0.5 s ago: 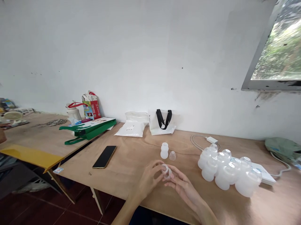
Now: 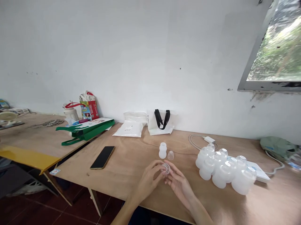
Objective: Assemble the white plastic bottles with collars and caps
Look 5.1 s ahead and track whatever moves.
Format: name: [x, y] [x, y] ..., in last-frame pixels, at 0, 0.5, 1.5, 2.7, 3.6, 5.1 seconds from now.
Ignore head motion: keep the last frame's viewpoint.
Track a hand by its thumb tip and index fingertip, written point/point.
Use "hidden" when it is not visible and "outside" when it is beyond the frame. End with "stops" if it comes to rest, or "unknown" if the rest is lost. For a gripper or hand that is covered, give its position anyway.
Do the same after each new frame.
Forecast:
white bottle collar with clear nipple: [165, 169] [164, 172] [165, 175] [168, 176] [169, 175] [172, 167]
left hand: [164, 172]/[169, 172] [162, 171]/[166, 173] [167, 172]/[163, 177] [164, 179]/[165, 181] [165, 179]/[164, 182] [163, 155]/[159, 155]
right hand: [170, 170]/[165, 162] [168, 171]/[163, 164] [165, 172]/[161, 167] [171, 177]/[171, 179] [167, 173]/[169, 178] [174, 167]/[168, 162]

